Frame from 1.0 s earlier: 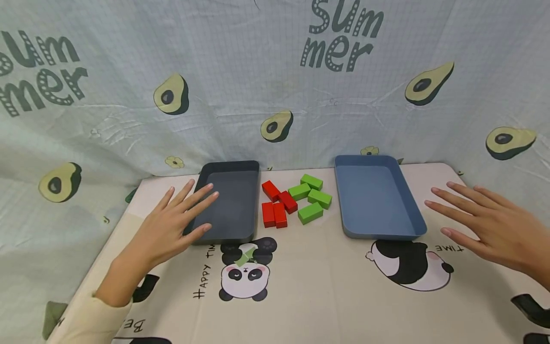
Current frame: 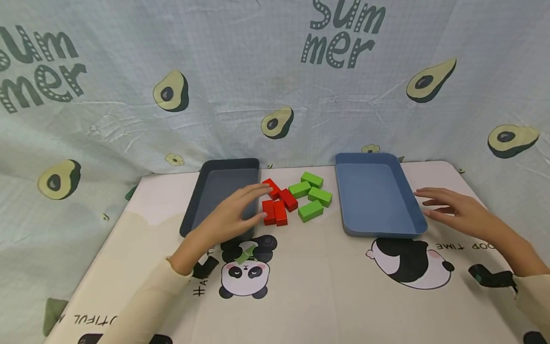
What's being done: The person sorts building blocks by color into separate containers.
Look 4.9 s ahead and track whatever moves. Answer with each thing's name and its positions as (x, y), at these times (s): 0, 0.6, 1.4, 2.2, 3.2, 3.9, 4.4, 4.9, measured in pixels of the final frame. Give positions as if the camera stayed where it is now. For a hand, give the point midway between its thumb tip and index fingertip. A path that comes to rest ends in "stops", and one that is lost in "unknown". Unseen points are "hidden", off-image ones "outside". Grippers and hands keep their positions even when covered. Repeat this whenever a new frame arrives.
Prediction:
green rectangular block: (310, 211) (310, 211) (316, 217) (320, 220) (322, 220) (323, 220) (323, 218) (326, 208)
left hand: (264, 204) (292, 208) (312, 211) (317, 218) (323, 220) (324, 221) (325, 218) (326, 209)

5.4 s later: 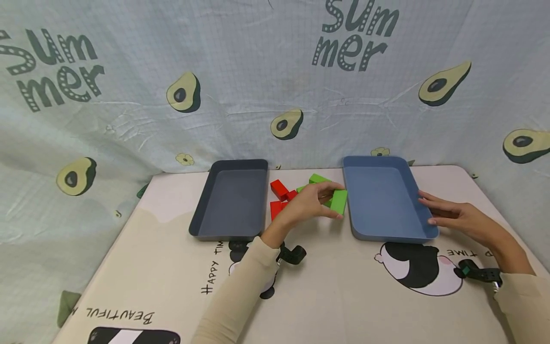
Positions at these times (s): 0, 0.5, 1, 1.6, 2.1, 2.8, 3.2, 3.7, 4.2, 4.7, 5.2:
green rectangular block: (339, 202) (346, 202) (353, 201) (364, 200) (372, 201) (378, 202) (387, 199) (392, 198) (394, 201) (393, 204) (386, 212)
left hand: (340, 204) (348, 203) (356, 202) (366, 202) (373, 202) (379, 204) (387, 201) (392, 199) (393, 202) (393, 207) (386, 213)

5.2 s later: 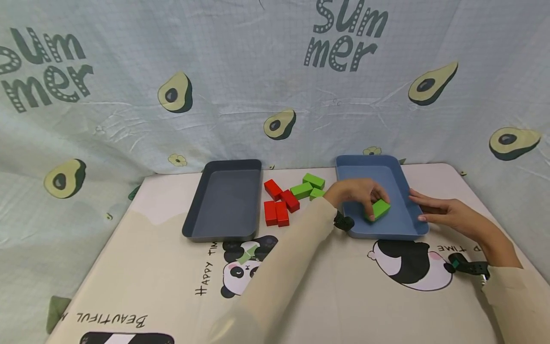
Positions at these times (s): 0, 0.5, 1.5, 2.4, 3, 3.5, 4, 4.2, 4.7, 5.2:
green rectangular block: (301, 190) (301, 190) (301, 190) (302, 191) (310, 193) (314, 195) (314, 195) (314, 196) (314, 189) (313, 180)
green rectangular block: (317, 194) (317, 194) (317, 194) (317, 194) (325, 201) stops
left hand: (378, 212) (381, 213) (307, 182) (298, 189) (307, 190) (312, 193) (311, 195) (312, 195) (313, 191) (313, 181)

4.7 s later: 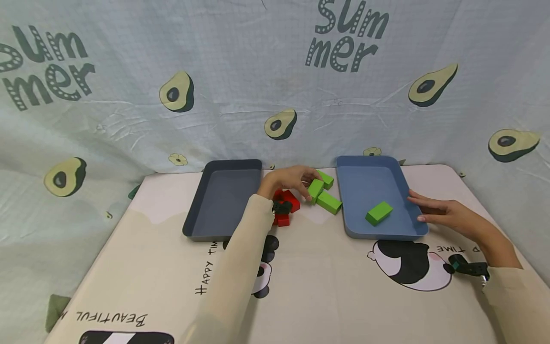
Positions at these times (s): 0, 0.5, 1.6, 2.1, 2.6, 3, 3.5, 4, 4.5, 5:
green rectangular block: (315, 189) (314, 180) (323, 178) (328, 180) (334, 185) (339, 186) (343, 189) (351, 191) (355, 192) (360, 193)
left hand: (313, 190) (314, 181) (323, 180) (327, 182) (333, 186) (339, 187) (343, 190) (351, 193) (355, 195) (359, 196)

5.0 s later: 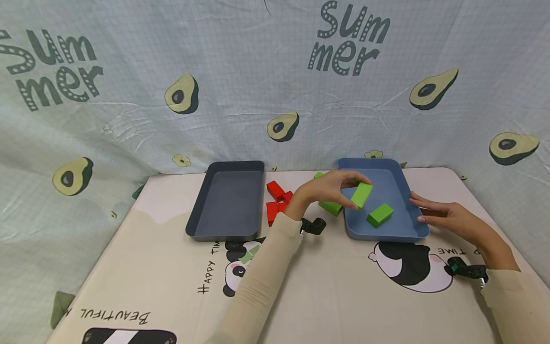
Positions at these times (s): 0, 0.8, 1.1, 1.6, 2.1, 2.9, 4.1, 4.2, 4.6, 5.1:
green rectangular block: (361, 195) (366, 194) (370, 195) (376, 201) stops
left hand: (360, 198) (366, 196) (370, 198) (375, 203) (376, 202) (375, 198) (372, 198) (372, 199) (367, 192) (345, 189)

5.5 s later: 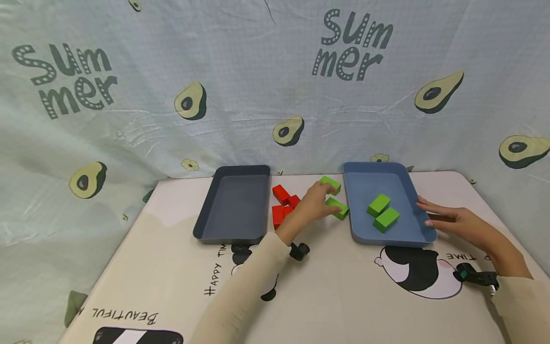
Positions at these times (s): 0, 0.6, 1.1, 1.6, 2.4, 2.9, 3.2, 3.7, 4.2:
left hand: (335, 201) (335, 206) (334, 207) stops

